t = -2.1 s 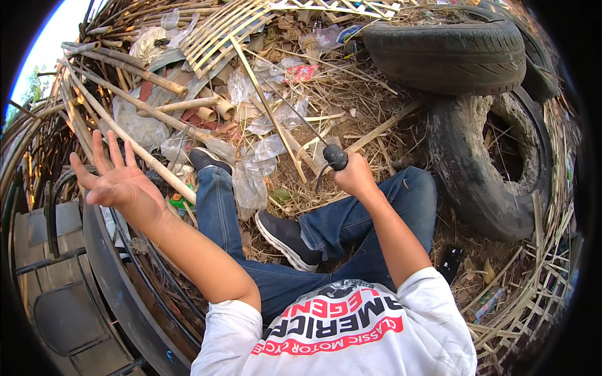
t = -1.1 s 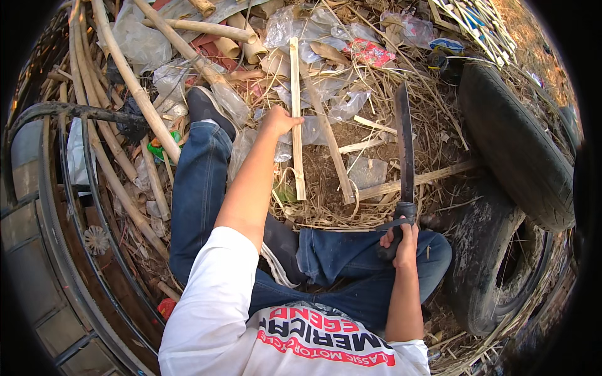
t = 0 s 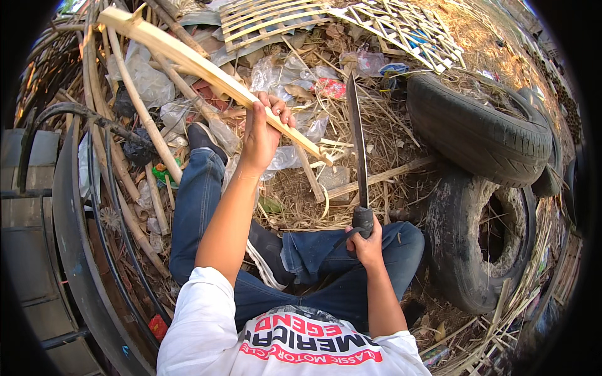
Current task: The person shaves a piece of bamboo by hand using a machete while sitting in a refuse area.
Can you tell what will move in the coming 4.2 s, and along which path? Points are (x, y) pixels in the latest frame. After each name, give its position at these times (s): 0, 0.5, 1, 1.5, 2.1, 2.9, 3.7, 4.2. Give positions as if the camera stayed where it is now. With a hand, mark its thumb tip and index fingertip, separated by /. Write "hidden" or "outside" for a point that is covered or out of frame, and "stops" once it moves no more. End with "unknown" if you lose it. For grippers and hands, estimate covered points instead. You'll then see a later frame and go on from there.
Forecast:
machete with black handle: (360, 164) (331, 169) (331, 174) (330, 176) (325, 170) (325, 175) (309, 156) (326, 165)
split bamboo strip with a knot stub: (230, 86) (319, 97) (317, 119) (321, 97) (299, 80) (317, 93) (243, 122) (292, 109)
left hand: (254, 102)/(271, 106) (313, 157)/(315, 144) (220, 132)/(281, 86) (259, 79)/(293, 84) (265, 65)/(291, 70) (254, 54)/(283, 70) (202, 23)/(245, 49) (287, 49)/(297, 74)
right hand: (348, 228)/(355, 217) (330, 216)/(338, 209) (332, 217)/(335, 215) (331, 208)/(338, 203) (330, 207)/(335, 202) (332, 209)/(341, 206) (328, 207)/(338, 206) (341, 210)/(348, 212)

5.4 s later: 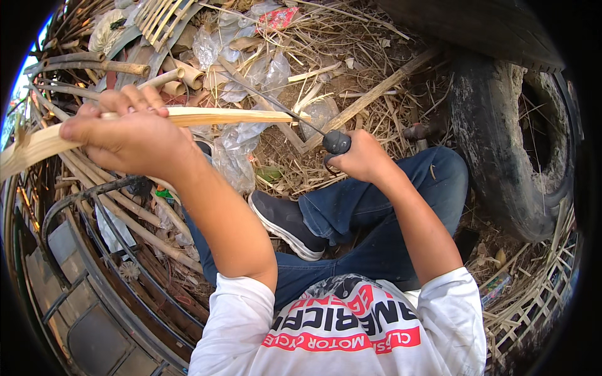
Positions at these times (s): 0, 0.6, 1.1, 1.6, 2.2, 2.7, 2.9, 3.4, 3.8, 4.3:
machete with black handle: (293, 116) (303, 117) (297, 115) (264, 116) (295, 114) (302, 113) (299, 113) (306, 116) stops
split bamboo strip with a knot stub: (160, 118) (154, 98) (175, 108) (180, 152) (184, 110) (157, 92) (141, 109) (135, 119) (135, 103) (123, 110)
left hand: (63, 132)/(106, 107) (75, 97)/(120, 88) (46, 153)/(98, 113) (38, 176)/(78, 149) (121, 79)/(138, 81) (52, 130)/(101, 66) (47, 129)/(99, 86) (58, 132)/(111, 111) (90, 74)/(119, 76) (48, 116)/(85, 98)
right hand: (335, 160)/(344, 152) (336, 162)/(345, 151) (332, 165)/(347, 154) (323, 164)/(336, 154) (339, 158)/(351, 153) (335, 156)/(341, 139) (335, 158)/(342, 146) (341, 152)/(343, 134) (339, 149)/(343, 136) (339, 158)/(344, 145)

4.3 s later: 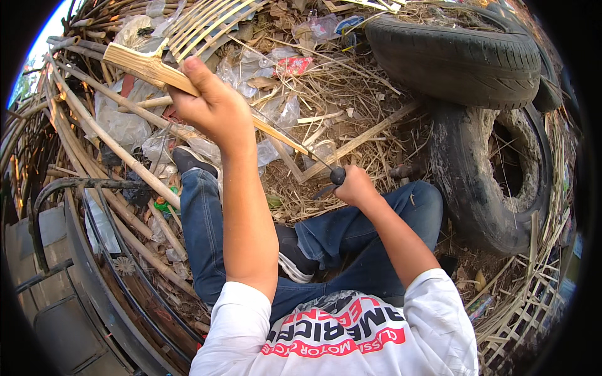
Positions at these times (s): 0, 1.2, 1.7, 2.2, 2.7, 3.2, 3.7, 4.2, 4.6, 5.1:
machete with black handle: (311, 154) (305, 145) (288, 142) (309, 152) (305, 142) (303, 131) (327, 132) (326, 134) (334, 124) (340, 139)
split bamboo strip with a knot stub: (216, 101) (192, 117) (168, 153) (202, 111) (233, 80) (272, 52) (286, 58) (278, 83) (229, 99) (224, 131)
left hand: (153, 70)/(181, 77) (143, 61)/(173, 70) (199, 57)/(213, 77) (256, 59)/(239, 77) (232, 115)/(156, 89) (191, 185)/(139, 147) (192, 218)/(157, 213) (212, 215)/(183, 213) (228, 208)/(194, 203) (267, 179)/(234, 159)
right hand: (336, 189)/(340, 180) (339, 182)/(340, 173) (335, 182)/(337, 175) (341, 187)/(343, 181) (334, 178)/(337, 170) (335, 169)/(340, 163) (350, 166)/(354, 166) (350, 174)/(353, 174) (358, 167)/(362, 166) (361, 178)/(363, 171)

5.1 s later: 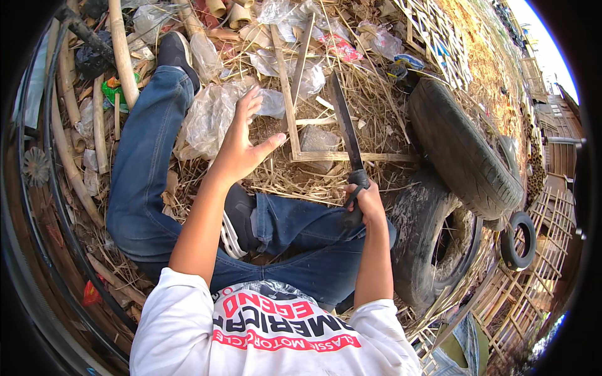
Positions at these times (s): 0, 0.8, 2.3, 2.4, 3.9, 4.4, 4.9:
machete with black handle: (350, 141) (392, 139) (399, 123) (398, 122) (394, 135) (385, 152) (368, 167)
split bamboo strip with a knot stub: (302, 58) (302, 58) (302, 58) (302, 58) (356, 23) (375, 19) (395, 51)
left hand: (279, 137)/(253, 90) (365, 159)/(379, 125) (371, 144)/(389, 119) (371, 145)/(388, 120) (331, 25)/(327, 17) (332, 34)/(330, 37) (351, 69)/(345, 71)
right hand: (348, 186)/(351, 181) (412, 157)/(419, 148) (438, 137)/(444, 117) (437, 137)/(443, 118) (417, 162)/(424, 145) (402, 176)/(412, 156) (375, 209)/(377, 207)

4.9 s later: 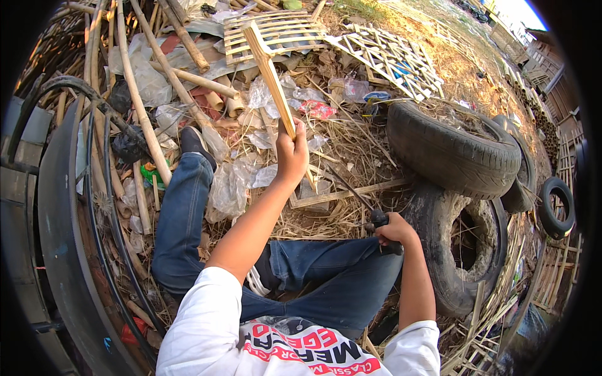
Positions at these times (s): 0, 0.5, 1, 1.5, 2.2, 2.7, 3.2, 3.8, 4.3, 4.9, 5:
machete with black handle: (359, 197) (326, 178) (320, 193) (319, 191) (318, 186) (319, 194) (319, 192) (314, 195) (317, 190) (318, 189) (312, 169)
split bamboo strip with a knot stub: (282, 105) (299, 113) (319, 94) (301, 103) (276, 100) (291, 108) (301, 104) (300, 90) (310, 89) (304, 97) (274, 101)
left hand: (301, 124)/(300, 127) (317, 134)/(308, 131) (326, 101)/(330, 92) (314, 96)/(313, 107) (287, 90)/(288, 100) (302, 95)/(303, 103) (318, 97)/(311, 105) (316, 78)/(313, 90) (326, 73)/(319, 84) (327, 81)/(321, 92) (284, 53)/(291, 89)
right hand: (376, 231)/(378, 230) (321, 224)/(329, 213) (318, 225)/(328, 213) (315, 226)/(322, 215) (320, 225)/(321, 220) (313, 225)/(324, 216) (316, 223)/(324, 214) (315, 225)/(322, 217) (318, 223)/(325, 214) (320, 219)/(328, 212) (319, 216)/(328, 207)

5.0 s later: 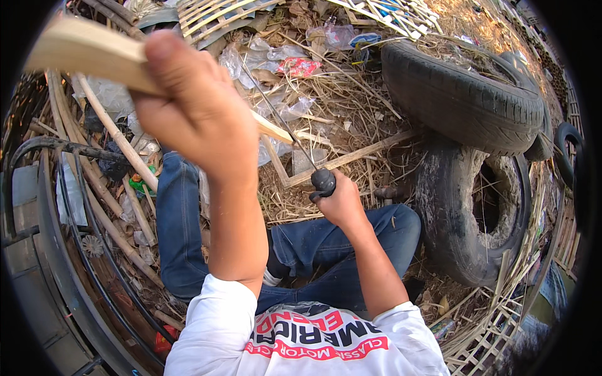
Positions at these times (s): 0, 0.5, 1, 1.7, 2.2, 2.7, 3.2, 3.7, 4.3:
machete with black handle: (296, 141) (292, 146) (298, 161) (302, 150) (338, 136) (348, 124) (401, 137) (393, 116) (449, 128)
split bamboo strip with a knot stub: (193, 92) (193, 103) (217, 83) (280, 128) (284, 120) (250, 62) (308, 124) (361, 183) (384, 176)
left hand: (142, 37)/(197, 74) (170, 56)/(202, 85) (271, 84)/(210, 59) (168, 112)/(144, 97) (293, 120)/(290, 130) (258, 108)/(257, 109) (291, 199)/(280, 185) (337, 244)/(327, 213) (202, 130)/(190, 126)
right hand: (315, 195)/(324, 181) (317, 200)/(324, 183) (314, 201)/(319, 191) (312, 198)/(318, 189) (345, 194)/(345, 187) (345, 194)/(352, 186) (361, 230)/(375, 220) (354, 199)/(371, 191) (386, 180)/(403, 173)

